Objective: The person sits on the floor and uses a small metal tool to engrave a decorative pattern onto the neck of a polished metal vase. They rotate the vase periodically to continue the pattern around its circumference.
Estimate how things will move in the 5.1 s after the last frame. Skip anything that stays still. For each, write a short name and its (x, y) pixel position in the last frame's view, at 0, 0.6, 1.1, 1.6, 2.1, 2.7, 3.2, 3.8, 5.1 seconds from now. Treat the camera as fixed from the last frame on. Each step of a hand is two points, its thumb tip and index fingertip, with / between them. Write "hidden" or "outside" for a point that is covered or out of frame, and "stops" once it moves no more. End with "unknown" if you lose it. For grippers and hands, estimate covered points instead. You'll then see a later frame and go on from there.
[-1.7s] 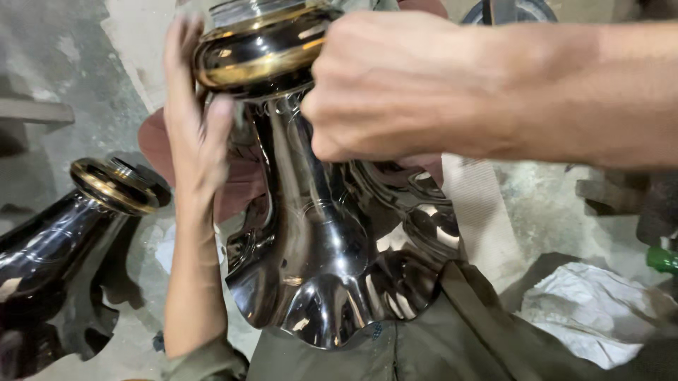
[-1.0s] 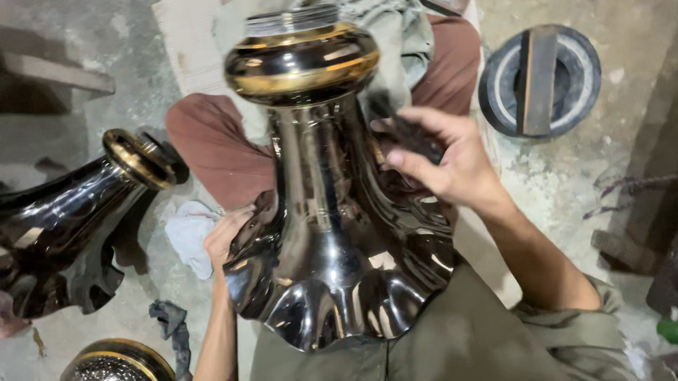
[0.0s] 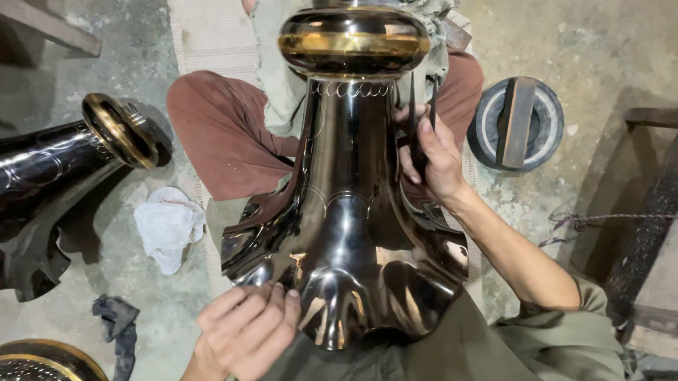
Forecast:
black and gold fluted metal vase: (347, 180) (348, 187) (348, 186) (350, 188) (350, 187) (340, 188) (333, 188) (345, 185) (355, 186)
dark metal divider compass: (422, 125) (438, 156) (423, 148) (419, 147) (404, 144) hidden hidden hidden (412, 146)
left hand: (288, 300)/(290, 291) (339, 245)/(333, 186) (369, 207)/(382, 144) (371, 208)/(382, 146) (369, 207)/(378, 149) (348, 203)/(350, 142) (346, 204)/(341, 146) (328, 182)/(310, 131) (378, 198)/(386, 152)
right hand: (430, 119)/(405, 115) (427, 175)/(438, 126) (419, 168)/(416, 128) (425, 165)/(415, 127) (403, 172)/(409, 123) (374, 142)/(379, 140) (395, 167)/(395, 157) (394, 148)/(418, 125) (408, 161)/(411, 121)

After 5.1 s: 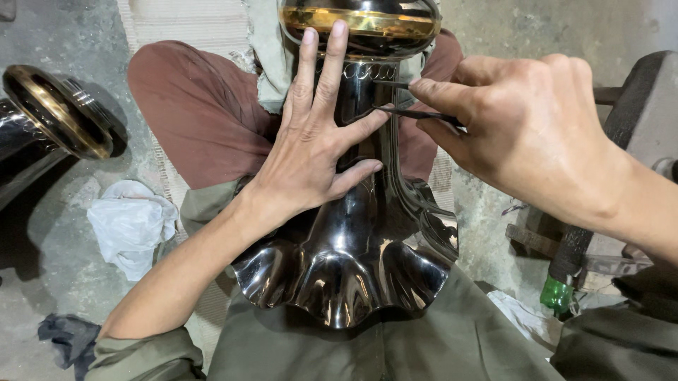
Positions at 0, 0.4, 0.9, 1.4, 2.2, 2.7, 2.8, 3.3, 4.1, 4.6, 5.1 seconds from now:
black and gold fluted metal vase: (355, 159) (356, 160) (348, 160) (350, 159) (353, 157) (350, 157) (348, 159) (353, 162) (342, 158) (357, 156) (337, 160)
dark metal divider compass: (422, 109) (423, 109) (417, 95) (410, 81) (435, 118) (419, 100) (412, 105) (392, 115) (407, 89) (432, 98) (402, 116)
left hand: (378, 170)/(388, 120) (380, 169)/(390, 122) (352, 164)/(302, 83) (364, 166)/(305, 64) (385, 162)/(336, 80) (397, 105)/(387, 95) (372, 126)/(362, 83) (250, 207)/(274, 165) (250, 221)/(236, 192) (244, 247)/(237, 237) (254, 288)/(253, 249)
right hand: (418, 126)/(420, 83) (416, 126)/(416, 88) (419, 103)/(428, 72) (446, 112)/(420, 70) (420, 98)/(432, 126) (429, 103)/(423, 79) (432, 106)/(420, 86) (414, 143)/(412, 136) (478, 91)/(440, 67) (413, 119)/(412, 115) (390, 124)/(383, 119)

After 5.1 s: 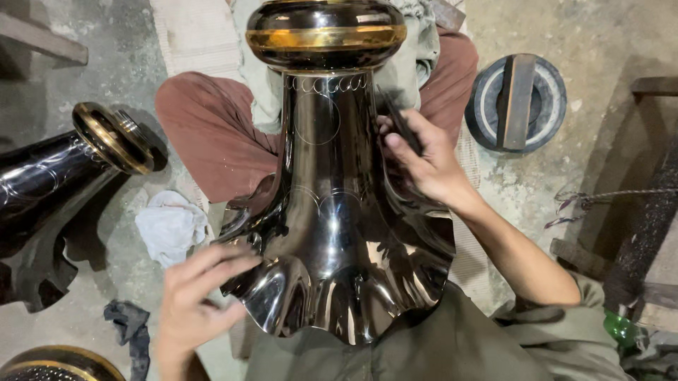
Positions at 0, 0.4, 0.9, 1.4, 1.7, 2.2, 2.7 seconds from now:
dark metal divider compass: (403, 127) (418, 172) (413, 173) (398, 177) (398, 181) (396, 178) (376, 155)
left hand: (252, 295)/(252, 258) (353, 240)/(357, 179) (359, 218)/(368, 167) (342, 200)/(332, 170) (348, 197)/(344, 138) (356, 189)/(330, 110) (358, 181)/(328, 104)
right hand: (389, 136)/(385, 131) (411, 192)/(425, 148) (412, 196)/(413, 156) (436, 189)/(387, 181) (441, 203)/(397, 187) (433, 197)/(386, 175) (429, 161)/(384, 131)

